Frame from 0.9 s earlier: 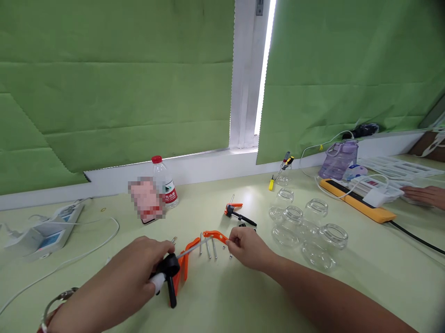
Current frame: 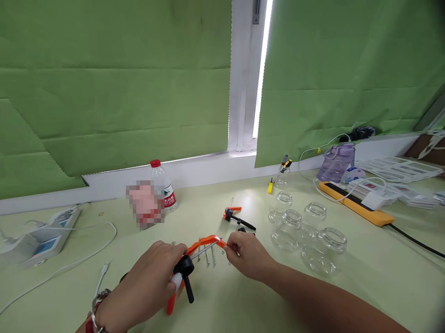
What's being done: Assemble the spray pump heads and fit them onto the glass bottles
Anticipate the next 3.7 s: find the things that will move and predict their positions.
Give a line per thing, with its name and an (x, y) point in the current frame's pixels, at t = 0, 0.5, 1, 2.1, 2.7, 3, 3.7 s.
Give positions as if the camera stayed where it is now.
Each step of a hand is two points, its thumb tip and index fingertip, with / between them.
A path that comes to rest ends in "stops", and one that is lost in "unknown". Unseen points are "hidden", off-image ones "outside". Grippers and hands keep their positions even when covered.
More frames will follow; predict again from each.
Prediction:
black pump head with metal nozzle: (184, 266) (193, 251) (194, 245) (196, 246) (198, 254) (199, 259) (209, 278)
orange trigger lever: (213, 240) (211, 237) (213, 230) (214, 238) (217, 250) (218, 260) (221, 284)
left hand: (165, 281)/(182, 274) (182, 256)/(191, 259) (193, 244)/(196, 235) (206, 248)/(207, 235) (210, 260)/(211, 244) (212, 270)/(213, 251) (223, 305)/(225, 270)
right hand: (229, 248)/(233, 253) (228, 246)/(234, 254) (230, 241)/(232, 247) (221, 255)/(220, 253) (231, 273)/(225, 272) (234, 284)/(233, 282) (243, 314)/(248, 306)

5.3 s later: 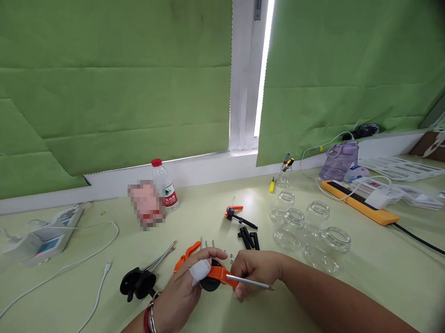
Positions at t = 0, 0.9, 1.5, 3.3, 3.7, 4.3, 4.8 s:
black pump head with metal nozzle: (211, 278) (198, 253) (192, 248) (219, 275) (221, 280) (225, 283) (225, 283)
orange trigger lever: (222, 275) (208, 243) (203, 237) (230, 265) (232, 270) (229, 271) (224, 272)
metal piston rod: (213, 244) (213, 244) (212, 251) hidden hidden (223, 258) (217, 260)
left hand: (206, 255)/(222, 255) (192, 238)/(204, 236) (188, 234)/(198, 234) (215, 253)/(226, 259) (218, 256)/(229, 262) (222, 260)/(233, 262) (222, 261)/(232, 269)
right hand: (237, 303)/(241, 299) (227, 248)/(220, 252) (223, 270)/(223, 271) unknown

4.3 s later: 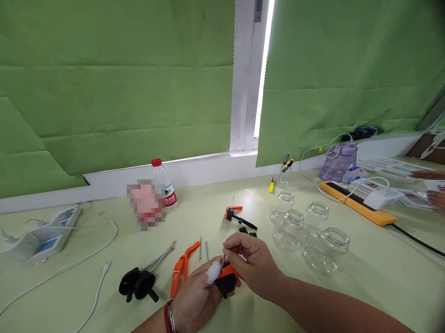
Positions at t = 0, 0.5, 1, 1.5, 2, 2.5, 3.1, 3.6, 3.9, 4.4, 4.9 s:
black pump head with metal nozzle: (225, 283) (225, 283) (224, 283) (222, 282) (224, 279) (226, 288) (220, 282) (199, 247) (198, 246) (199, 247) (200, 250)
orange trigger lever: (229, 271) (224, 273) (222, 273) (232, 269) (221, 270) (218, 284) (215, 281) (201, 233) (200, 233) (201, 232) (205, 233)
metal piston rod: (224, 259) (218, 260) hidden hidden hidden hidden hidden (210, 259) (209, 258) (210, 259) (212, 264)
black pump cylinder tube: (254, 236) (254, 236) (254, 236) (254, 236) (254, 236) (254, 236) (254, 236) (254, 240) (253, 236) (249, 232) (235, 257)
left hand: (222, 261)/(233, 263) (222, 261)/(232, 269) (220, 260)/(229, 270) (220, 258)/(230, 265) (219, 255)/(227, 260) (239, 306)/(244, 275) (236, 288)/(239, 270) (208, 245)/(208, 243) (205, 243)/(206, 242) (204, 246)/(205, 242) (207, 246)/(209, 243)
right hand: (228, 249)/(225, 249) (224, 263)/(220, 268) (225, 264)/(215, 272) (224, 273)/(216, 277) (227, 293)/(218, 277) (231, 299)/(221, 288) (228, 304)/(221, 281) (260, 243)/(256, 240) (263, 241)/(256, 237) (256, 238)/(252, 236) (238, 261)/(235, 266)

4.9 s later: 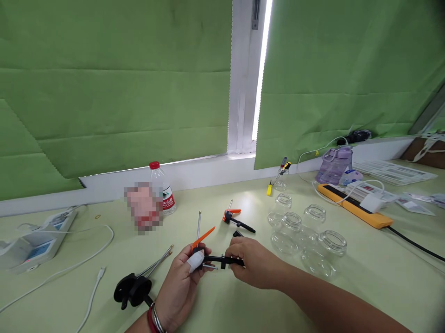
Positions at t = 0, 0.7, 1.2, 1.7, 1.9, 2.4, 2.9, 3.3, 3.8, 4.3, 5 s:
black pump head with metal nozzle: (198, 254) (198, 257) (198, 259) (198, 259) (199, 259) (201, 257) (205, 255) (201, 258) (203, 257) (203, 256) (207, 257)
orange trigger lever: (203, 237) (204, 237) (205, 238) (206, 238) (205, 238) (205, 241) (202, 250) (199, 252) (200, 252) (201, 250) (205, 251)
black pump cylinder tube: (233, 261) (228, 261) (224, 264) (221, 265) (222, 266) (224, 280) (224, 286) (225, 290) (223, 294) (224, 297) (224, 304)
left hand: (204, 250)/(207, 247) (214, 267)/(209, 249) (215, 267)/(211, 251) (214, 269)/(207, 243) (211, 278)/(196, 235) (216, 290)/(202, 247) (221, 298)/(203, 241) (221, 290)/(210, 244) (222, 296)/(216, 250) (224, 304)/(213, 247) (228, 316)/(218, 249)
right hand: (236, 266)/(233, 270) (230, 264)/(229, 267) (230, 267)/(227, 269) (228, 272)/(214, 263) (227, 273)/(214, 268) (223, 281)/(217, 270) (225, 284)/(217, 275) (225, 287)/(214, 278) (222, 290)/(213, 280) (223, 292)/(209, 280) (220, 300)/(207, 278)

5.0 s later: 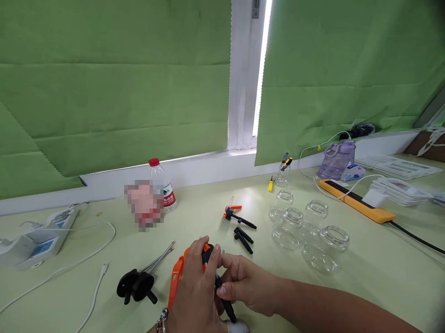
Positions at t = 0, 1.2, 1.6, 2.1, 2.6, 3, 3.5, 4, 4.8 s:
black pump head with metal nozzle: (208, 253) (216, 258) (217, 260) (214, 258) (214, 258) (215, 258) (217, 259) (211, 256) (210, 271)
orange trigger lever: (206, 247) (216, 250) (217, 250) (215, 250) (214, 249) (216, 249) (217, 250) (212, 248) (199, 304)
black pump cylinder tube: (225, 300) (228, 304) (229, 307) (228, 306) (227, 305) (227, 307) (227, 307) (224, 305) (205, 317)
left hand: (230, 310)/(218, 246) (228, 313)/(229, 253) (228, 312)/(231, 251) (228, 317)/(227, 251) (232, 320)/(225, 249) (234, 324)/(228, 251) (232, 323)/(232, 253) (229, 322)/(222, 247) (212, 267)/(206, 231)
right hand: (222, 296)/(208, 274) (217, 277)/(212, 296) (220, 277)/(214, 299) (221, 274)/(223, 293) (219, 275)/(228, 294) (220, 271)/(228, 280) (222, 271)/(226, 281) (220, 292)/(224, 283) (235, 245)/(230, 250)

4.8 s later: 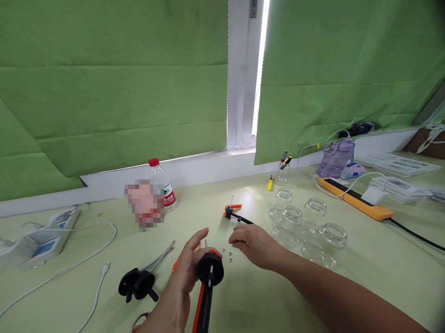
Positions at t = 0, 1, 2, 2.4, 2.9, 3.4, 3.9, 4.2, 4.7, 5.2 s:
black pump head with metal nozzle: (210, 268) (219, 287) (222, 293) (223, 301) (223, 302) (223, 303) (223, 303) (223, 303) (223, 303) (222, 298)
orange trigger lever: (200, 301) (201, 316) (202, 316) (202, 321) (202, 322) (201, 323) (201, 323) (202, 323) (202, 323) (202, 319)
left hand: (212, 264)/(206, 229) (214, 264)/(227, 254) (223, 273)/(235, 262) (229, 284)/(239, 266) (229, 285)/(239, 268) (229, 284)/(239, 268) (228, 286)/(239, 266) (228, 284)/(239, 267) (228, 286)/(239, 263) (227, 276)/(238, 261)
right hand: (235, 243)/(229, 248) (235, 266)/(235, 267) (224, 278)/(220, 279) (221, 293)/(220, 290) (224, 296)/(222, 289) (227, 300)/(224, 286) (228, 302)/(225, 285) (227, 300)/(226, 284) (226, 300)/(222, 289) (225, 292)/(223, 281)

